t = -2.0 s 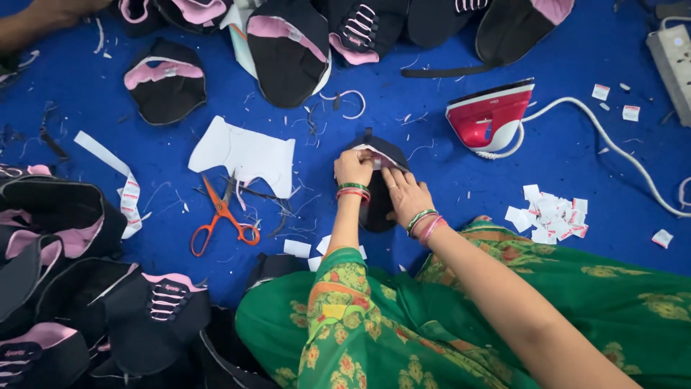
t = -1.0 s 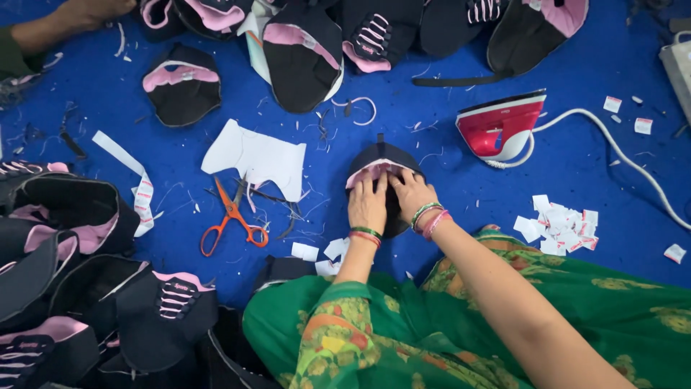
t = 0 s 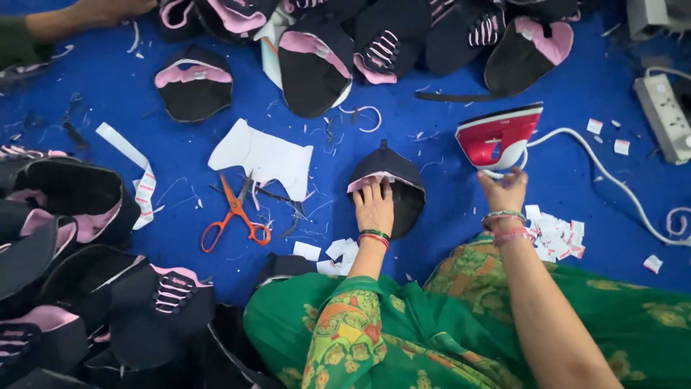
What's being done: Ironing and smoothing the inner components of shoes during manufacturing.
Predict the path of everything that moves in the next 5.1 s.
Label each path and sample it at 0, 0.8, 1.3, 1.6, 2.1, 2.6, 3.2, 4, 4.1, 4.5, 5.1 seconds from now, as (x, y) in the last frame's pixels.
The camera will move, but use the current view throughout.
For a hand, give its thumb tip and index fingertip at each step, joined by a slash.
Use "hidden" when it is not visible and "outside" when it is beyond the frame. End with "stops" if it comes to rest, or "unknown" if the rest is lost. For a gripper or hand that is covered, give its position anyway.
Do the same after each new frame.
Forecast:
red and white iron: (498, 138) (432, 209) (426, 196) (428, 201) (431, 210) (420, 195) (420, 199) (426, 209) (426, 205) (414, 195) (430, 203)
left hand: (384, 196)/(384, 176) (387, 192)/(386, 173) (385, 192)/(383, 170) (383, 194)/(382, 173) (373, 196)/(362, 176) (360, 199)/(357, 180) (360, 198)/(353, 170) (355, 195)/(350, 166) (357, 195)/(353, 168) (363, 194)/(359, 168) (368, 192)/(364, 162)
right hand: (479, 174)/(502, 169) (415, 198)/(434, 179) (404, 182)/(421, 169) (403, 181)/(420, 170) (406, 184)/(427, 170) (391, 178)/(405, 159) (395, 184)/(410, 163) (400, 195)/(413, 175) (397, 190)/(413, 173) (388, 170)/(401, 162) (405, 180)/(426, 167)

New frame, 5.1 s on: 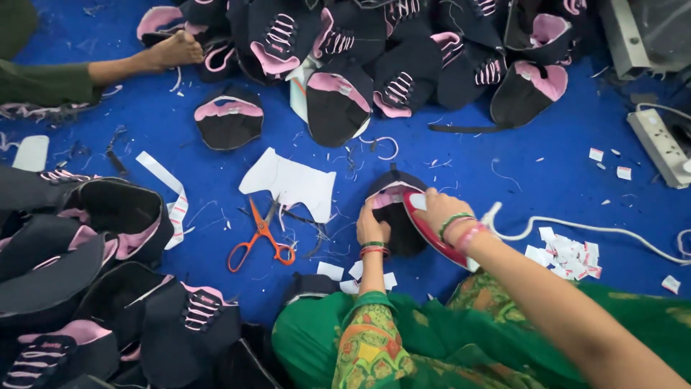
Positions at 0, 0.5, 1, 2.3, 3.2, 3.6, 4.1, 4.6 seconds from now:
red and white iron: (441, 229) (441, 231) (417, 214) (416, 215) (477, 134) (495, 160) (499, 175) (499, 175)
navy shoe upper with pink lining: (397, 213) (397, 209) (393, 210) (386, 212) (385, 205) (393, 200) (408, 244) hidden
left hand: (378, 222)/(374, 194) (380, 216)/(374, 191) (379, 218)/(373, 192) (375, 216)/(372, 187) (411, 214)/(388, 192) (385, 213)/(354, 189) (409, 202)/(416, 189) (259, 250)/(215, 231)
right hand: (415, 208)/(433, 197) (416, 217)/(430, 200) (397, 192)/(411, 188) (393, 190)/(408, 184) (472, 147)/(488, 139) (477, 180)/(483, 169) (463, 239)/(458, 235) (455, 248)/(452, 245)

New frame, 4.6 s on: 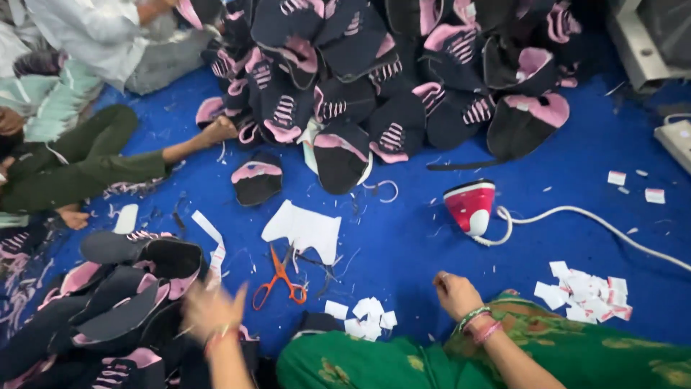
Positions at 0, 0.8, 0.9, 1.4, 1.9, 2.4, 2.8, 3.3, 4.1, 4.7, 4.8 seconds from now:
navy shoe upper with pink lining: hidden (318, 241) (390, 246) (414, 274) (408, 268) stops
small white label: hidden hidden hidden hidden hidden hidden hidden (392, 270) (414, 255) (408, 254) hidden
left hand: (249, 288)/(215, 272) (325, 257)/(317, 251) (396, 281)/(396, 264) (386, 281)/(387, 271) (394, 280)/(388, 249) (370, 308)/(368, 303) (368, 305)/(366, 298) (389, 271)/(392, 262) (410, 248)/(416, 243) (405, 256)/(410, 246) (403, 268)/(408, 252)
right hand: (438, 286)/(436, 283) (423, 288)/(417, 281) (426, 266)/(417, 263) (433, 281)/(447, 273) (418, 302)/(408, 259) (415, 303)/(404, 262) (414, 301)/(407, 261) (410, 300)/(413, 258) (410, 303)/(416, 260) (410, 301)/(411, 254) (412, 298)/(411, 255)

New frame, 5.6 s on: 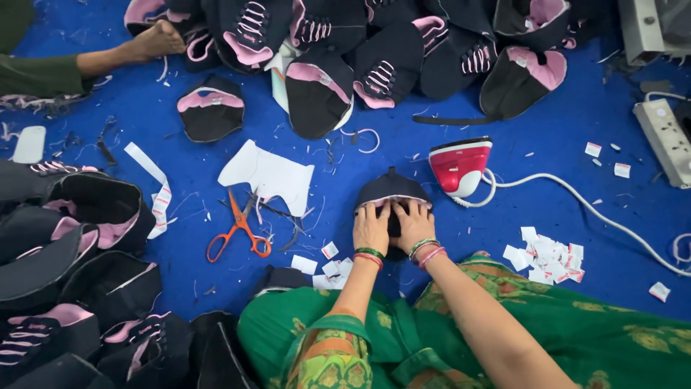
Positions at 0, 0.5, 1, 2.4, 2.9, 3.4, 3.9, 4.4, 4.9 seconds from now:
red and white iron: (461, 168) (461, 168) (461, 168) (464, 230) (437, 217) (444, 217) (438, 218) stops
right hand: (391, 241)/(394, 201) (406, 215)/(391, 193) (403, 216)/(391, 194) (434, 217)/(453, 199) (415, 207)/(430, 188) (414, 207)/(430, 186) (413, 206)/(426, 189) (406, 203)/(418, 185) (406, 201)/(420, 181)

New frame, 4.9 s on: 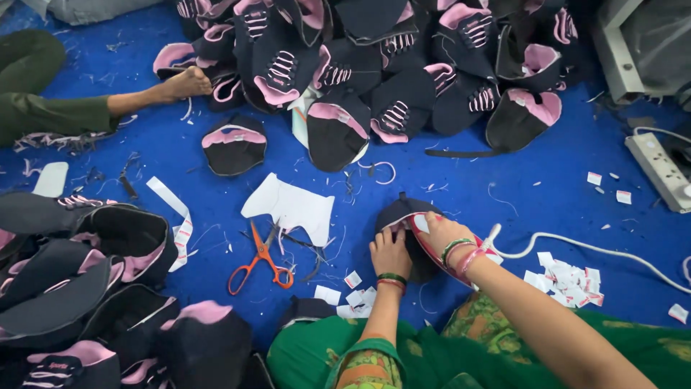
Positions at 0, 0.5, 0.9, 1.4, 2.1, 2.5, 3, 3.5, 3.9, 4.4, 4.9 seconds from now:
red and white iron: (447, 246) (446, 252) (433, 247) (439, 258) (434, 234) (447, 250) (433, 244) (448, 248) (441, 239) (452, 250) (451, 239)
left hand: (400, 242)/(401, 225) (394, 246)/(384, 223) (393, 248)/(384, 223) (381, 245)/(373, 218) (385, 240)/(378, 212) (383, 243)/(376, 216) (388, 248)/(382, 221) (389, 246)/(380, 218) (395, 247)/(400, 218) (391, 247)/(393, 226) (388, 249)/(386, 219)
right hand: (420, 231)/(431, 212) (419, 235)/(433, 218) (409, 234)/(416, 218) (418, 243)/(422, 222) (405, 234)/(412, 216) (420, 229)/(431, 222) (410, 232)/(421, 217) (423, 232)/(435, 219) (417, 233)/(429, 220) (424, 241)/(436, 225) (430, 241)/(435, 223)

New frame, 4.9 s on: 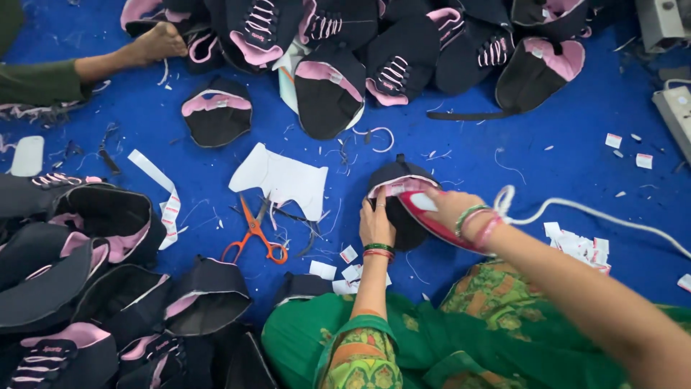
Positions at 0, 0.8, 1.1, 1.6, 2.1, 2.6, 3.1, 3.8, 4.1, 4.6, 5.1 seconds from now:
red and white iron: (445, 217) (515, 154) (514, 165) (539, 174) stops
navy shoe upper with pink lining: (403, 204) (412, 192) (406, 193) (446, 267) hidden hidden hidden hidden hidden hidden hidden
navy shoe upper with pink lining: (208, 297) (208, 297) (208, 297) (208, 297) (204, 280) (322, 185) (412, 197) (415, 197) (420, 208) (410, 213) (410, 217)
left hand: (383, 219)/(381, 188) (387, 202)/(386, 194) (394, 200)/(382, 182) (303, 230)/(286, 214) (197, 284)/(179, 272) (305, 215)/(290, 214) (405, 232)/(400, 214) (401, 207)/(408, 183) (416, 190)/(417, 175) (426, 220)/(419, 208) (426, 220)/(417, 208)
right hand: (426, 214)/(433, 194) (506, 180)/(519, 164) (502, 193)/(516, 185) (450, 239)/(433, 223) (548, 326)/(512, 208) (499, 195)/(505, 150) (442, 181)/(436, 181) (420, 258)/(419, 223) (423, 269)/(420, 233) (552, 231)/(552, 227) (545, 225)/(562, 224)

